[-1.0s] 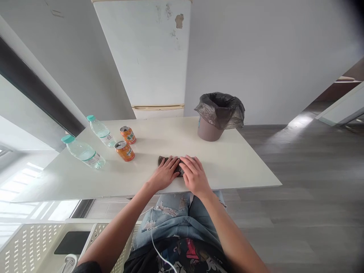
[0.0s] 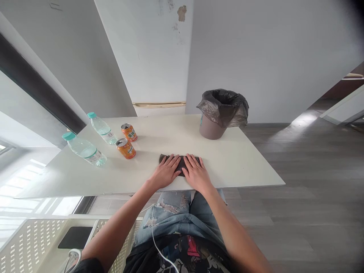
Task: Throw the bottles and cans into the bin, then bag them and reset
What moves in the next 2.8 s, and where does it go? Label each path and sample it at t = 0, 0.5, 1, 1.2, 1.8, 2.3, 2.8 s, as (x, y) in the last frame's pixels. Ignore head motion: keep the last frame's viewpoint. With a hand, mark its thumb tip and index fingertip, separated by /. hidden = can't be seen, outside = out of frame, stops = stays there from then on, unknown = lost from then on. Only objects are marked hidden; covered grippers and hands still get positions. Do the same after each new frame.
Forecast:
folded black plastic bag: (181, 165) (181, 165) (183, 165) (182, 166) (195, 153) (179, 178) (179, 165)
left hand: (180, 171)/(182, 157) (178, 169)/(180, 155) (170, 157)/(174, 157) (180, 157)/(182, 154) (186, 154)/(184, 154) (165, 177)/(178, 174) (172, 168)/(167, 176)
right hand: (184, 168)/(184, 157) (189, 164)/(189, 156) (206, 171)/(204, 170) (188, 187)/(186, 190) (193, 174)/(204, 166) (194, 183)/(182, 181) (185, 166)/(191, 179)

